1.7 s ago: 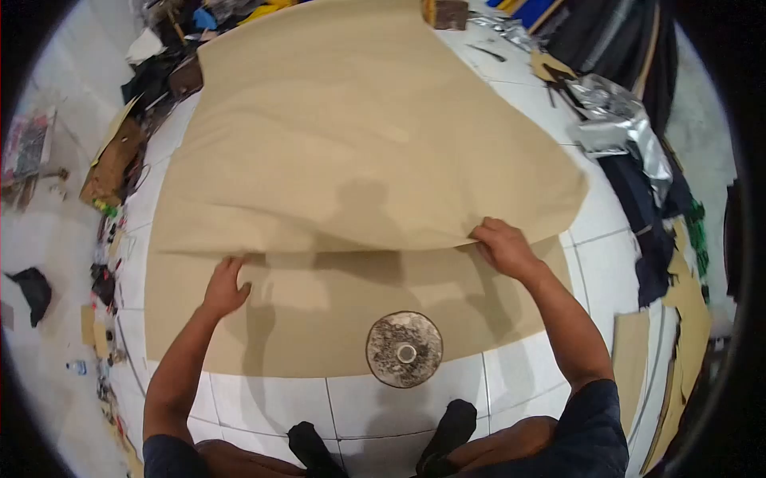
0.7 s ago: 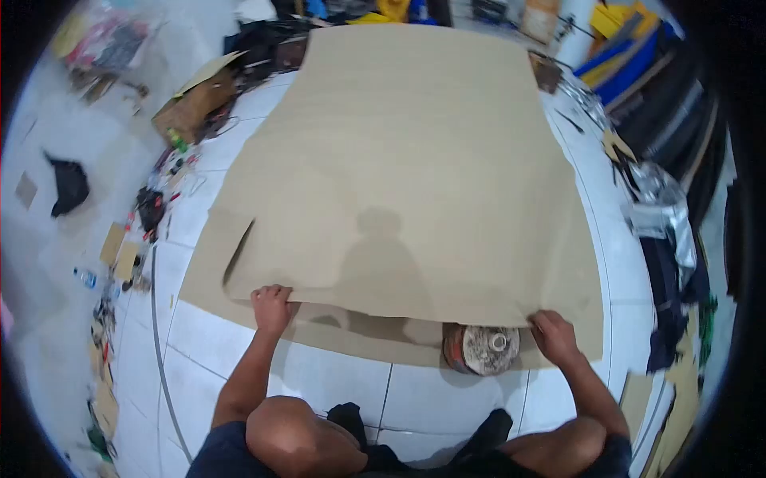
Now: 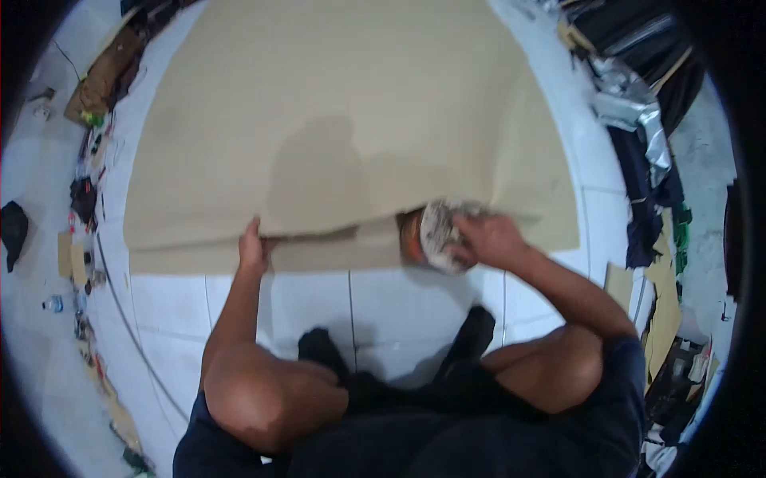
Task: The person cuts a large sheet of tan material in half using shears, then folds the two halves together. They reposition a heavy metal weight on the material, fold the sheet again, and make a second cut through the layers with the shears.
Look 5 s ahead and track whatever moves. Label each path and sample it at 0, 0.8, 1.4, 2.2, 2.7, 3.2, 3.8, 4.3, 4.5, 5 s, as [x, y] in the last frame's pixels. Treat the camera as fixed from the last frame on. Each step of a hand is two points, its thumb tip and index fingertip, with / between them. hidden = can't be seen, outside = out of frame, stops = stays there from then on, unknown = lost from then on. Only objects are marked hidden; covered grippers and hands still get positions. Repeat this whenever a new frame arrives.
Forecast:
large tan fabric sheet: [341, 96] [370, 111] [425, 53] [443, 92] [439, 98] [437, 98] [439, 93] [366, 148] [348, 145] [282, 121]
red metal can weight: [440, 235] [437, 307] stops
left hand: [255, 216]/[266, 215] [261, 223]/[268, 225] [219, 176]/[224, 173] [262, 249]/[270, 249] [271, 254]/[277, 260] [274, 258]/[277, 268] [274, 258]/[276, 266] [277, 259]/[279, 268] [275, 258]/[277, 261] [160, 242]/[161, 235]
right hand: [453, 246]/[461, 222] [455, 322]/[466, 305] [575, 171]/[567, 170] [571, 235]/[564, 243] [567, 239]/[557, 249] [569, 240]/[560, 254] [566, 229]/[577, 229] [491, 240]/[503, 215] [481, 255]/[488, 224] [479, 251]/[489, 226]

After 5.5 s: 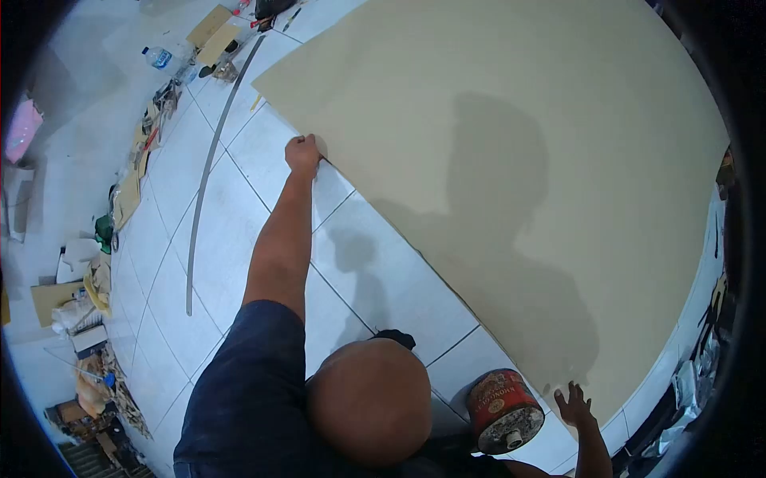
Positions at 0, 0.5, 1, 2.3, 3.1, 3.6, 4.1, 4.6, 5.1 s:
large tan fabric sheet: [533, 137] [531, 144] [606, 120] stops
red metal can weight: [504, 411] [504, 411] [504, 411] [557, 352] stops
left hand: [312, 131]/[309, 135] [313, 135]/[303, 145] [466, 277]/[476, 238] [477, 296]/[483, 243] unknown
right hand: [557, 393]/[574, 384] [552, 395]/[574, 382] [548, 405]/[572, 382] [570, 386]/[585, 365] unknown

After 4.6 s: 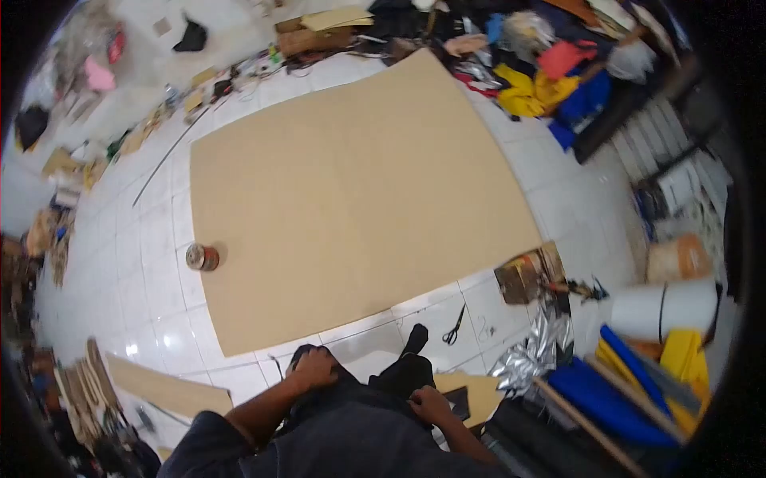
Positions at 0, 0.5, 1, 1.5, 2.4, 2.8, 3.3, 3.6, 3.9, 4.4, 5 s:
large tan fabric sheet: [359, 203] [359, 203] [399, 240] [384, 239] [357, 272] [362, 267] [364, 267] [355, 248] [350, 240] [335, 260] [335, 260]
left hand: [337, 377]/[335, 368] [403, 452]/[409, 455] [311, 329]/[313, 333] [306, 328]/[302, 332] [298, 331]/[303, 336] [302, 331]/[305, 335] [303, 332]/[305, 335] [303, 332]/[300, 336] [314, 325]/[296, 327] [316, 323]/[297, 325] [376, 315]/[370, 304]
right hand: [408, 402]/[412, 396] [462, 399]/[464, 402] [474, 263]/[473, 271] [442, 257]/[444, 259] [445, 259]/[444, 258] [437, 279]/[439, 284] [437, 281]/[441, 286] [438, 280]/[441, 287] [438, 283]/[442, 289] [384, 319]/[378, 306] [433, 319]/[434, 315]

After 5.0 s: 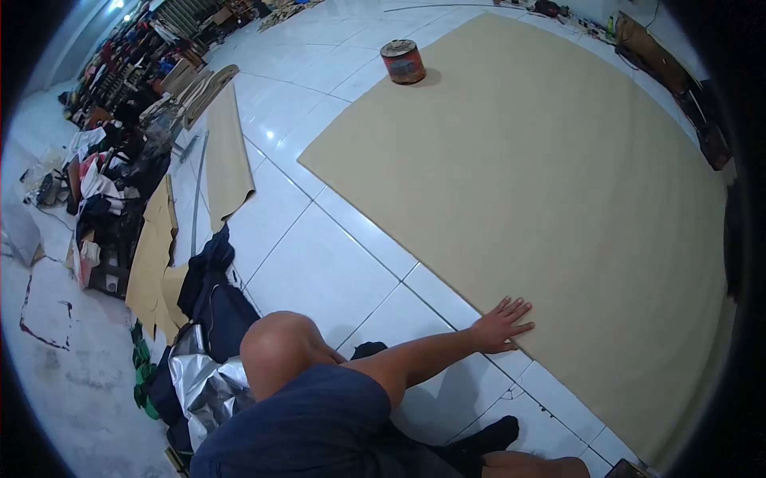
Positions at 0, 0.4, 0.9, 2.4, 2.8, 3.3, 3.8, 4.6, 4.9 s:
large tan fabric sheet: [557, 185] [557, 185] [557, 185] [607, 274] [613, 266] [615, 263] [617, 257] stops
black-handled shears: hidden hidden [517, 447] [501, 380] [520, 363] [532, 349] [544, 339] [558, 317] [571, 302]
left hand: [517, 345]/[533, 322] [516, 347]/[522, 342] [526, 354]/[531, 352] [534, 357]/[537, 356] [534, 357]/[537, 357] [531, 358]/[535, 355] [514, 369]/[529, 356] stops
right hand: [545, 441]/[550, 437] [517, 464]/[521, 455] [506, 452]/[507, 454] [502, 394]/[490, 405] [520, 378]/[507, 388] [533, 362]/[520, 378] [546, 350]/[527, 367] [555, 326]/[544, 345] [570, 308]/[559, 330]

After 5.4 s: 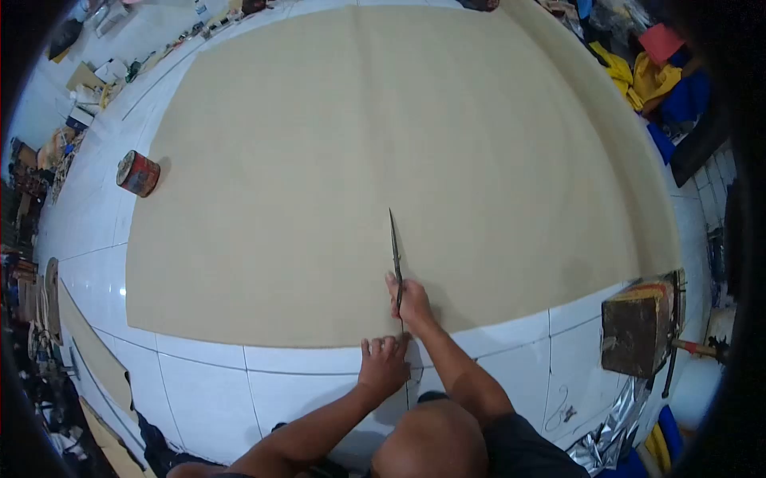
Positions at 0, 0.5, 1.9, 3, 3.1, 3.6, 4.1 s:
black-handled shears: [396, 259] [393, 236] [383, 154] [380, 133] [380, 130] [378, 115] [376, 114]
left hand: [404, 366]/[404, 335] [403, 363]/[405, 333] [400, 363]/[404, 335] [385, 193]/[363, 166] [385, 188]/[363, 163] [386, 189]/[364, 165] [386, 193]/[363, 170]
right hand: [387, 275]/[395, 296] [384, 251]/[391, 271] [373, 161]/[382, 182] [372, 135]/[377, 154] [372, 135]/[377, 154] [373, 121]/[375, 139] [370, 121]/[376, 138]

